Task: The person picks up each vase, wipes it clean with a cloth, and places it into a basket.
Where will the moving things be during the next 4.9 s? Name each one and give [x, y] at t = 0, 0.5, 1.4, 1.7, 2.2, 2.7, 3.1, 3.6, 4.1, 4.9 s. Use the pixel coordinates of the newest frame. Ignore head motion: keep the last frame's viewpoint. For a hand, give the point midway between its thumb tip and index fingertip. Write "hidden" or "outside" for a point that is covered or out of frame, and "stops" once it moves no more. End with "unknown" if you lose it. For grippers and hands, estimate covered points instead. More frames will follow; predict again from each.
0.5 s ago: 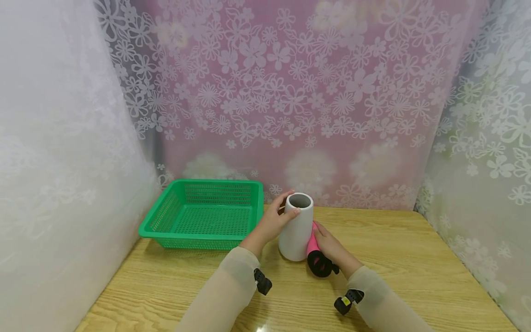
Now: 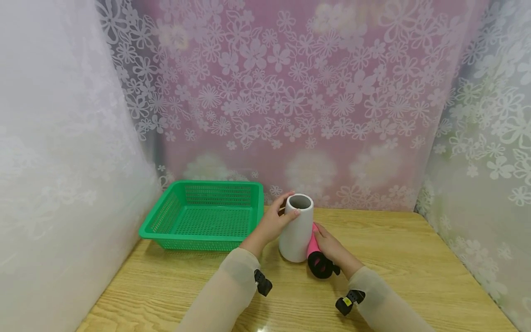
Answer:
pink cloth with black trim: [317, 252] [319, 253] [326, 257] [330, 255] [335, 254] [342, 250] [350, 244] [357, 238] [366, 245] [371, 244]
right hand: [319, 225] [319, 226] [324, 234] [327, 232] [330, 231] [336, 227] [344, 221] [352, 217] [359, 225] [368, 229]

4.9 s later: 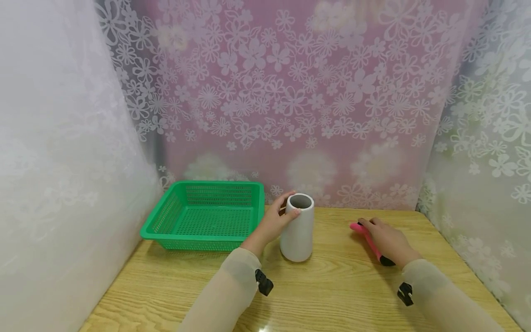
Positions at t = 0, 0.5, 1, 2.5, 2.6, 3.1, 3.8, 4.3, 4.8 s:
left hand: [302, 199] [302, 200] [301, 200] [302, 219] [302, 222] [303, 224] [303, 226] [303, 223] [297, 219]
right hand: [369, 228] [366, 231] [362, 234] stops

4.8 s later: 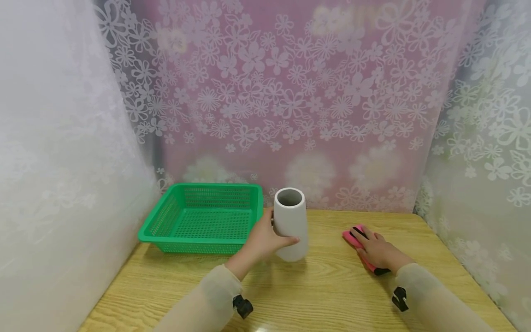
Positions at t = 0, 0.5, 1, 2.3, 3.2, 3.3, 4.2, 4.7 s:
white ceramic vase: [290, 225] [286, 221] [279, 215] [241, 194] [215, 193] [212, 194] [202, 201] [200, 202]
left hand: [296, 222] [291, 219] [284, 215] [248, 197] [222, 196] [219, 197] [208, 202] [207, 203]
right hand: [358, 240] [360, 239] [358, 234] [332, 230] [298, 231] [295, 231] [268, 241] [258, 242]

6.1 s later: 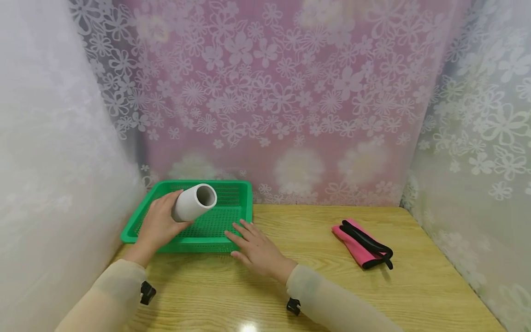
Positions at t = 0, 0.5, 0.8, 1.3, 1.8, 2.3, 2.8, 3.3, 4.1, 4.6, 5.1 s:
white ceramic vase: [192, 204] [191, 209] [192, 213] [190, 215] stops
left hand: [194, 206] [192, 210] [194, 213] [197, 215] [199, 216] stops

